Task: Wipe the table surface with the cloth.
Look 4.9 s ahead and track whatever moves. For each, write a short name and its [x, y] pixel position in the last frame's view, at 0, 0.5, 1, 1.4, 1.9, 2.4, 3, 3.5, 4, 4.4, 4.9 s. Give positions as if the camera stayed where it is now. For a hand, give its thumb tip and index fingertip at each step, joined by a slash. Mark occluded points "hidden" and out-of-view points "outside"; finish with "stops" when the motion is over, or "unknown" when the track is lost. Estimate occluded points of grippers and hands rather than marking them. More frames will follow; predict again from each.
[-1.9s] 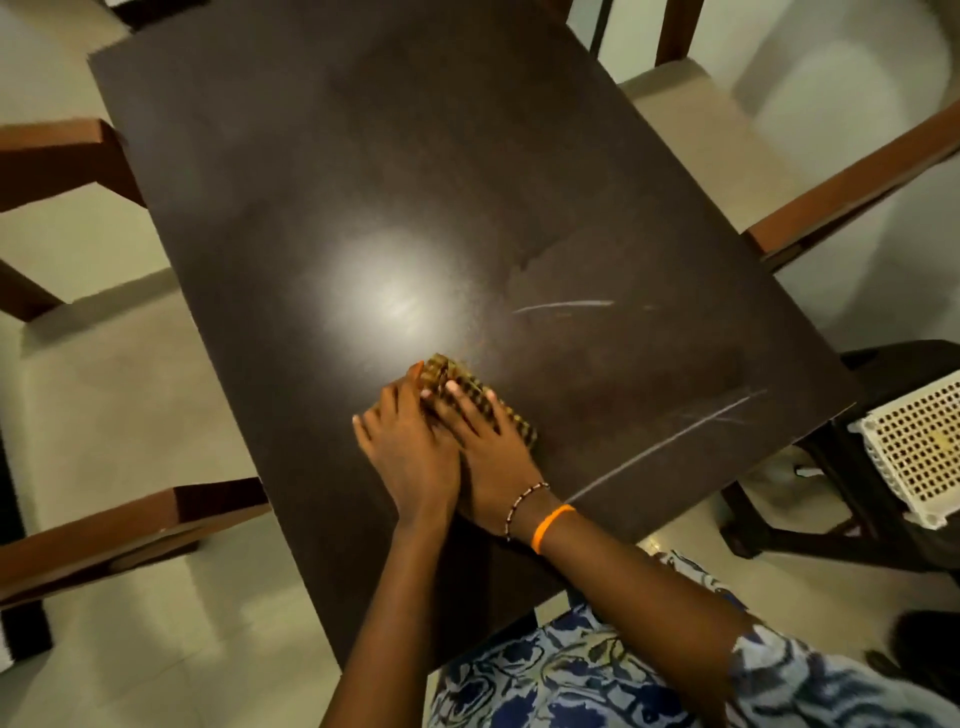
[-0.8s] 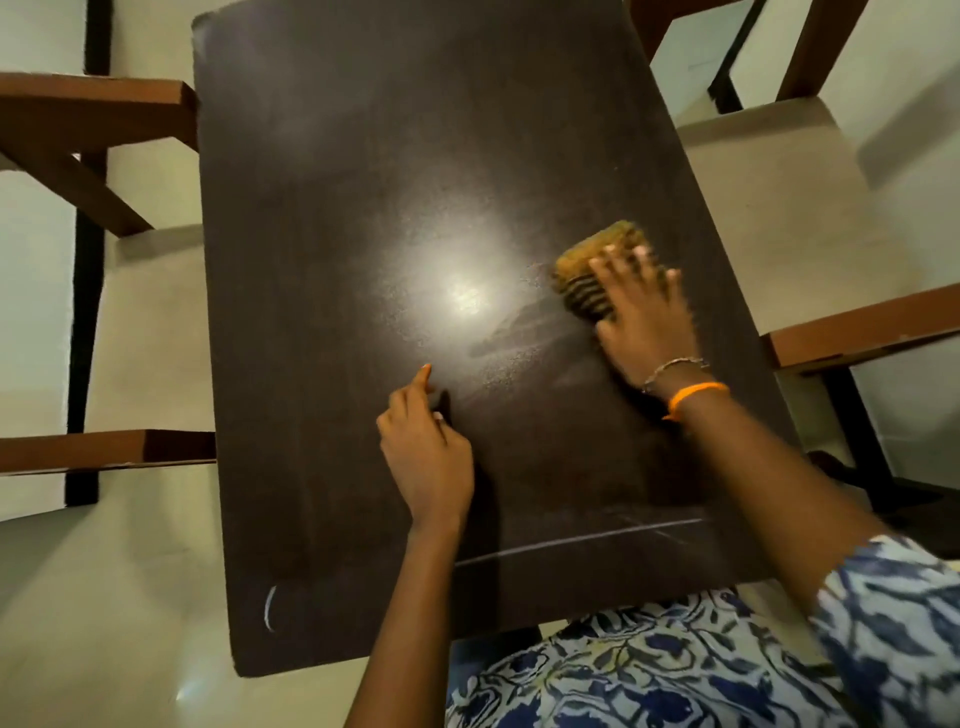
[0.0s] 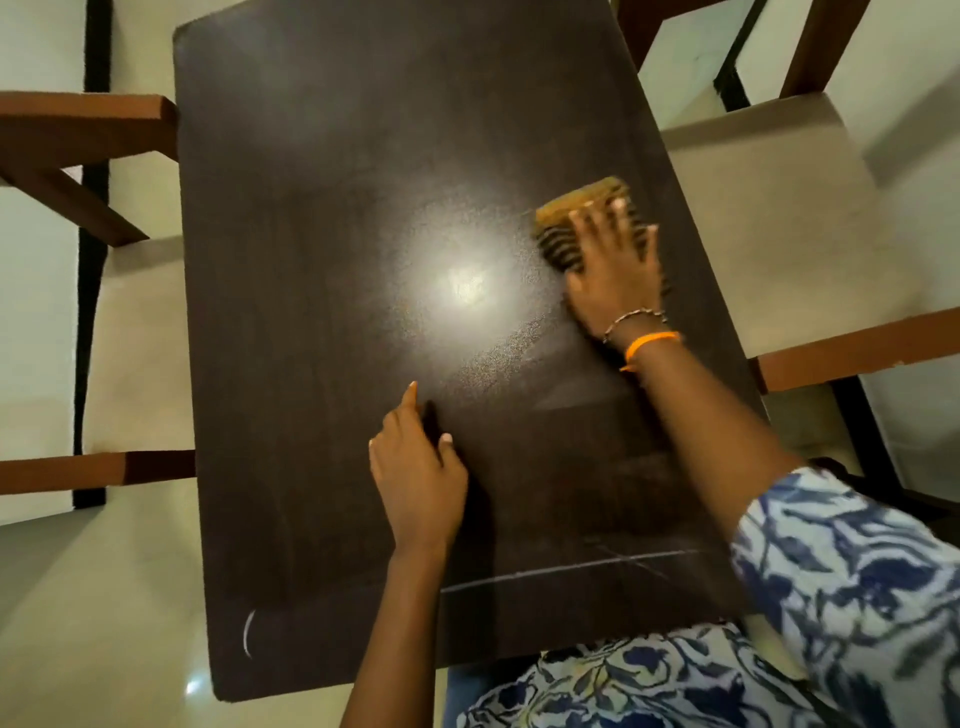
yellow and black checkered cloth: [598, 242] [455, 387] [701, 288] [512, 411] [649, 367] [679, 395] [579, 459] [536, 499] [411, 529] [277, 609] [211, 468]
left hand: [443, 435]/[410, 381] [428, 470]/[400, 402] [498, 490]/[408, 408] [499, 519]/[421, 407] [505, 539]/[422, 425] [518, 620]/[463, 491] [517, 622]/[465, 501] [475, 629]/[406, 529] [212, 662]/[221, 669] [178, 683]/[183, 664] [213, 685]/[192, 677]
right hand: [574, 269]/[581, 208] [434, 433]/[419, 368] [666, 308]/[689, 250] [493, 466]/[481, 396] [597, 399]/[631, 336] [651, 430]/[668, 371] [571, 504]/[564, 439] [486, 534]/[516, 467] [410, 578]/[395, 503] [261, 674]/[252, 595] [195, 512]/[189, 451]

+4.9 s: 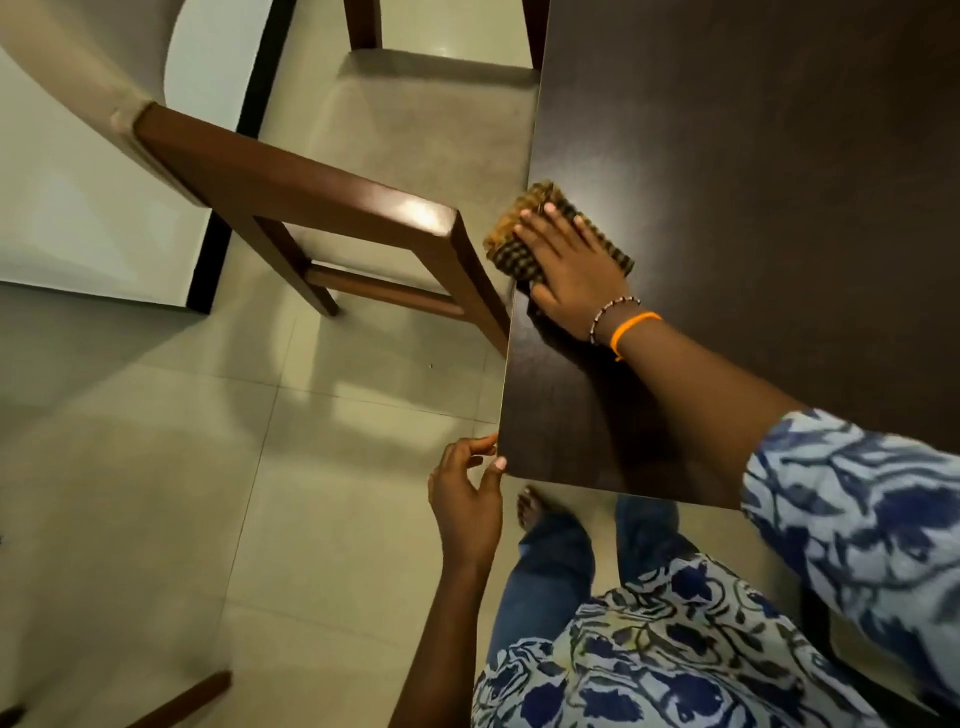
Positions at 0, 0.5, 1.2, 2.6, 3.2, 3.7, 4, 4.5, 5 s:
yellow and black checkered cloth: [555, 246] [540, 419] [557, 430] outside outside [891, 476] outside outside outside
left hand: [499, 455]/[500, 434] [491, 468]/[492, 445] [499, 473]/[481, 434] [780, 532]/[800, 472] [854, 534]/[874, 455] [833, 513]/[843, 422] [935, 526]/[959, 414] [933, 546]/[953, 429] [950, 542]/outside
right hand: [533, 281]/[521, 226] [532, 473]/[510, 403] [538, 490]/[528, 421] outside outside [850, 498]/[867, 430] outside outside outside

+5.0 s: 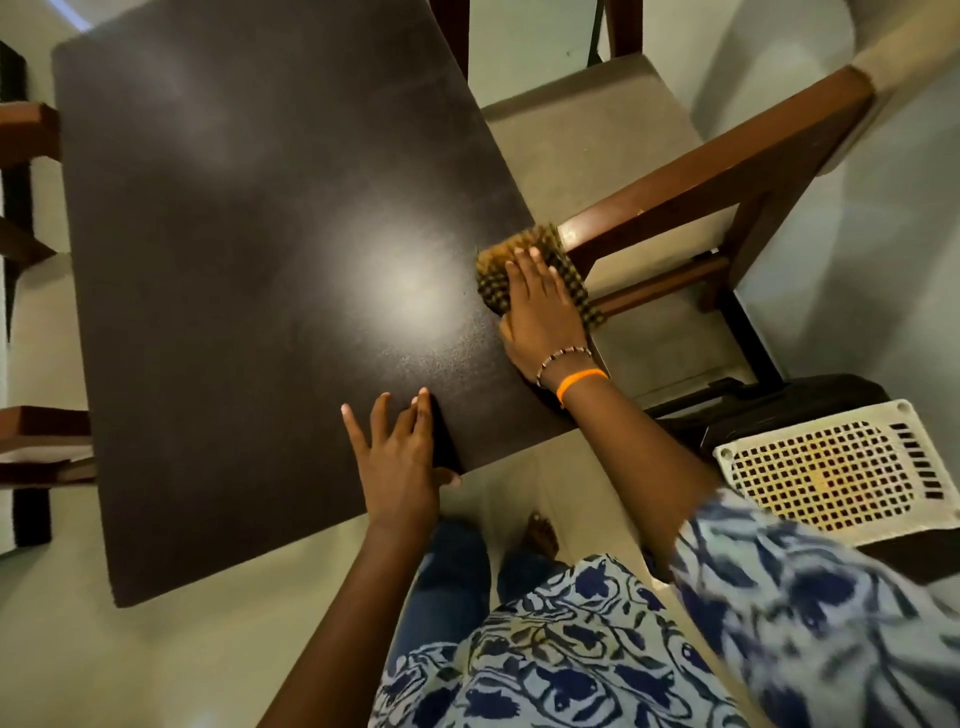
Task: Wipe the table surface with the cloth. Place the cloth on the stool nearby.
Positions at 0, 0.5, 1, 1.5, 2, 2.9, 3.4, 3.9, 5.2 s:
yellow and black checkered cloth: [537, 282] [551, 319] [548, 378] [143, 545] [416, 433] [444, 281] [227, 308] [419, 209] [469, 459]
left hand: [454, 477]/[420, 390] [453, 454]/[415, 374] [257, 542]/[181, 515] [141, 650]/[49, 626] [193, 575]/[119, 510] [208, 449]/[160, 404] [217, 426]/[170, 381] [268, 390]/[213, 336] [418, 510]/[428, 488]
right hand: [505, 313]/[517, 255] [521, 348]/[529, 291] [516, 401]/[534, 340] [123, 594]/[102, 535] [395, 457]/[411, 396] [418, 299]/[436, 248] [221, 341]/[193, 300] [384, 230]/[406, 176] [455, 506]/[445, 446]

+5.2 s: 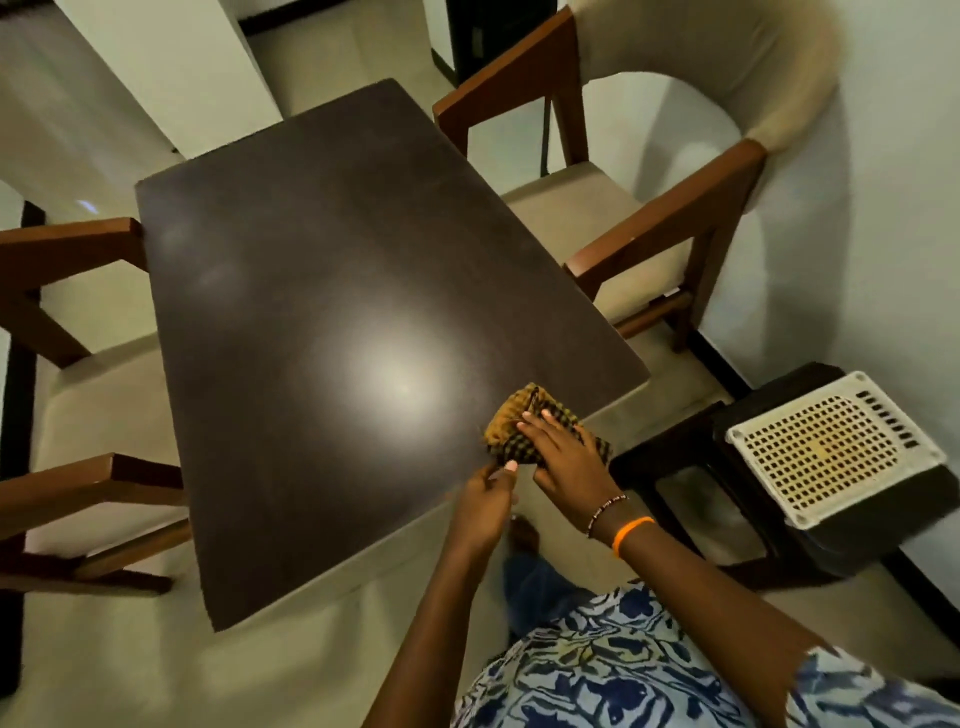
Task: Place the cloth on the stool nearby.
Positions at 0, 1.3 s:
yellow and black checkered cloth: [542, 428] [858, 445]
left hand: [516, 459]/[514, 451] [872, 423]/[858, 413]
right hand: [537, 468]/[518, 423] [871, 464]/[887, 445]

